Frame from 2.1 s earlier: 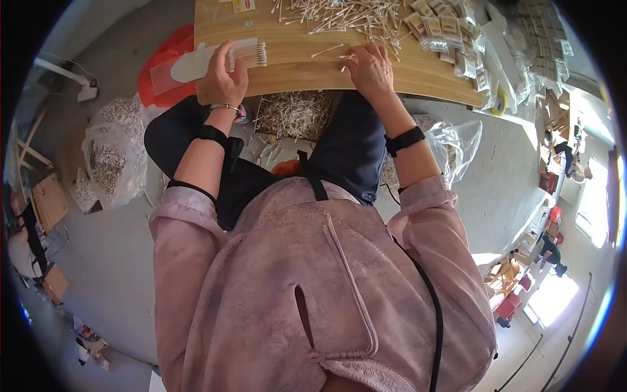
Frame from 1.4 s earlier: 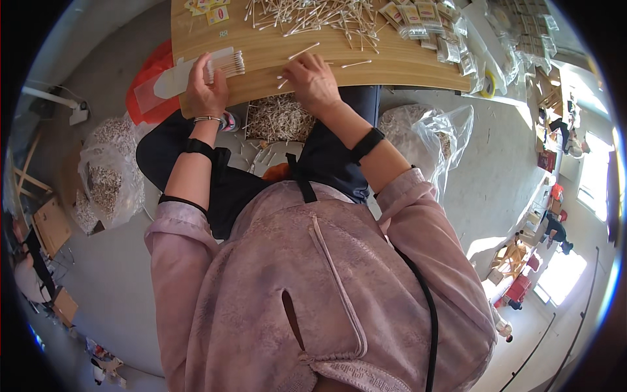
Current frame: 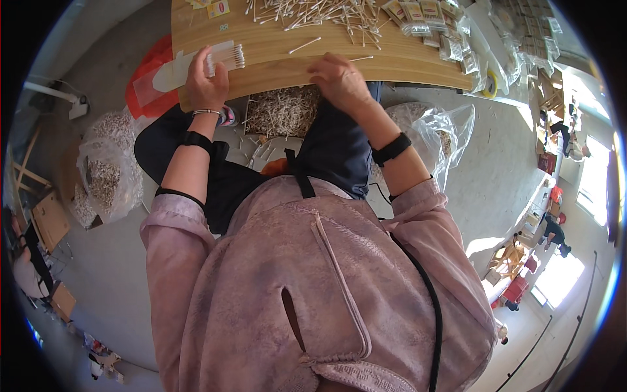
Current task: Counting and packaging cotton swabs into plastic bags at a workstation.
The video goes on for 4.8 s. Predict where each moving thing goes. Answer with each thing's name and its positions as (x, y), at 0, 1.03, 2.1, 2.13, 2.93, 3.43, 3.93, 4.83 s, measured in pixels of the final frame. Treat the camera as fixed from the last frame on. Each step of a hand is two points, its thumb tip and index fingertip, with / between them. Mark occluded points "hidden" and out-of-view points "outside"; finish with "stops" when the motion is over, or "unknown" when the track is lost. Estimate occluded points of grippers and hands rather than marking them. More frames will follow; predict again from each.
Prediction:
single cotton swab: (305, 45) (307, 47) (242, 78) (240, 78) hidden hidden hidden hidden
single cotton swab: (360, 58) (309, 57) (244, 80) (242, 79) hidden hidden hidden hidden
left hand: (219, 62)/(210, 47) (219, 64)/(211, 49) (198, 62)/(202, 49) (197, 62)/(202, 49) (198, 62)/(202, 48) (200, 65)/(202, 49) (189, 63)/(194, 47) (193, 58)/(203, 41)
right hand: (313, 81)/(312, 75) (315, 62)/(318, 44) (257, 79)/(256, 77) (254, 79)/(253, 76) (235, 68)/(248, 35) (236, 64)/(239, 36) (226, 82)/(228, 43) (228, 57)/(224, 38)

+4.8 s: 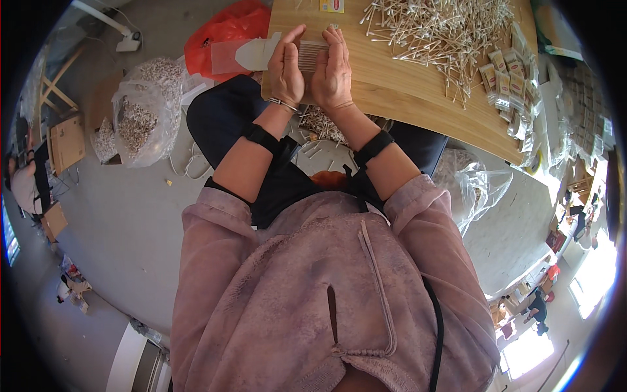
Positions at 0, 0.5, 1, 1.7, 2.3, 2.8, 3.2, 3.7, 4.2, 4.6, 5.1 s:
row of cotton swabs: (311, 58) (318, 57) (314, 55) (313, 52) (314, 49) (316, 48) (316, 46) (316, 44) (318, 48) (314, 54) (318, 60)
left hand: (290, 42)/(301, 27) (286, 39)/(298, 28) (299, 51)/(304, 37) (318, 84)/(313, 65) (319, 78)/(314, 58) (318, 74)/(315, 52) (317, 72)/(315, 52) (316, 66)/(313, 42) (312, 66)/(312, 44) (309, 47)/(312, 30) (297, 47)/(301, 31)
right hand: (321, 54)/(324, 34) (327, 70)/(345, 36) (305, 82)/(324, 41) unknown

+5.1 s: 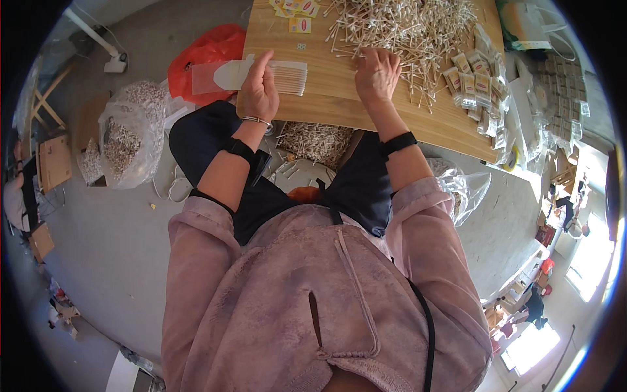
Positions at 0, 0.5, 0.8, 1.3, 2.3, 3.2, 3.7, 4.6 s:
row of cotton swabs: (288, 78) (288, 78) (290, 78) (282, 78) (276, 77) (274, 78) (262, 75) (235, 78)
small clear plastic bag: (216, 76) (216, 76) (216, 76) (216, 76) (216, 76) (216, 76) (229, 75) (218, 77)
left hand: (268, 67)/(272, 52) (265, 66)/(267, 51) (269, 65)/(271, 48) (267, 66)/(271, 49) (259, 63)/(269, 48) (256, 61)/(268, 49) (236, 87)/(236, 52) (230, 71)/(220, 50)
right hand: (361, 59)/(364, 50) (362, 61)/(362, 60) (307, 66)/(307, 64) (294, 70)/(293, 52) (266, 97)/(287, 64) (265, 99)/(284, 65) (254, 95)/(273, 59) (231, 102)/(247, 62)

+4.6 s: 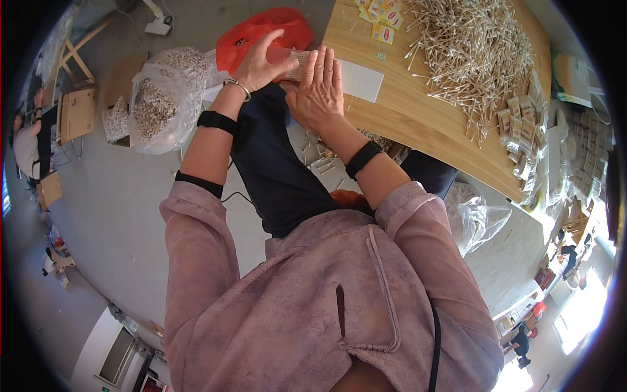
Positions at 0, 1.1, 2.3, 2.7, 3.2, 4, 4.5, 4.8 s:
row of cotton swabs: (299, 67) (308, 67) (312, 66) (311, 66) (303, 67) stops
small clear plastic bag: (283, 62) (307, 67) (312, 66) (312, 65) (305, 66) (302, 60) (290, 62) (290, 62)
yellow paper label: (383, 34) (384, 34) (326, 66) (320, 63) (310, 63) (306, 61) stops
small bunch of cotton swabs: hidden hidden hidden hidden hidden (438, 89) (399, 93) (392, 97)
left hand: (297, 58)/(287, 34) (305, 48)/(291, 58) (309, 46)/(294, 54) (312, 46)/(296, 53) (309, 45)/(295, 54) (293, 34)/(280, 26) (371, 97)/(377, 73) (371, 94)/(373, 73)
right hand: (290, 89)/(315, 53) (386, 37)/(388, 25) (331, 63)/(337, 56) (328, 64)/(334, 56) (317, 63)/(323, 52) (437, 99)/(438, 74) (399, 98)/(397, 89) (393, 102)/(396, 87)

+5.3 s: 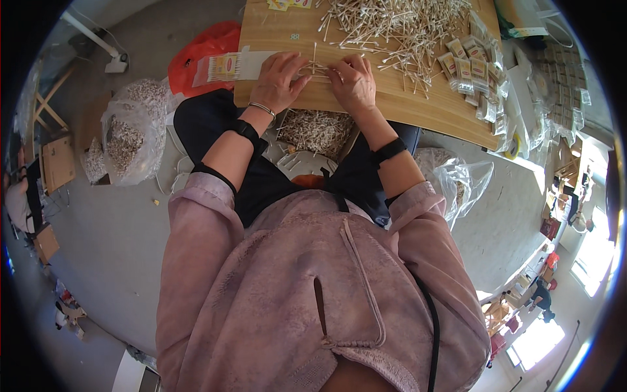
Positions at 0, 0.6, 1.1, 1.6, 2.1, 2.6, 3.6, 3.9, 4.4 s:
small bunch of cotton swabs: (316, 69) (310, 73) (309, 75) (311, 76) (317, 77) (317, 77) (317, 77) (321, 75) (306, 82)
left hand: (305, 77)/(303, 58) (311, 80)/(308, 55) (307, 80)/(300, 56) (313, 83)/(301, 62) (314, 81)/(299, 52) (313, 83)/(302, 53) (303, 69)/(300, 58) (299, 66)/(297, 61) (294, 61)/(291, 58)
right hand: (329, 72)/(331, 69) (319, 63)/(322, 60) (320, 66)/(322, 63) (323, 60)/(324, 57) (325, 56)/(326, 52) (327, 48)/(327, 42) (331, 47)/(333, 42) (339, 82)/(340, 76) (343, 95)/(347, 92)

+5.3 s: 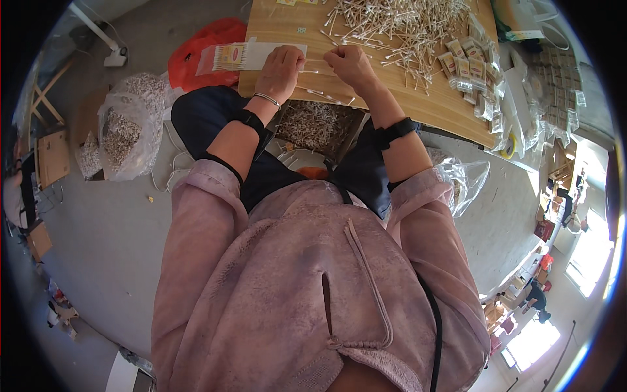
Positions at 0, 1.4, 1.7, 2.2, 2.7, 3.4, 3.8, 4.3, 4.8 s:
small bunch of cotton swabs: (308, 78) (308, 71) (309, 71) (308, 71) (308, 74) (314, 73) (313, 70) (308, 70) (295, 73)
left hand: (301, 62)/(301, 57) (302, 60)/(303, 55) (303, 61)/(304, 57) (303, 62)/(301, 59) (304, 63)/(297, 62) (302, 60)/(299, 54) (297, 58)/(300, 50) (287, 54)/(290, 38) (268, 54)/(276, 38)
right hand: (324, 57)/(327, 60) (336, 114)/(338, 108) (356, 82)/(359, 77) (363, 90)/(369, 82) (353, 87)/(355, 85) (344, 70)/(344, 59) (336, 65)/(334, 60) (332, 67)/(338, 49) (296, 94)/(312, 61)

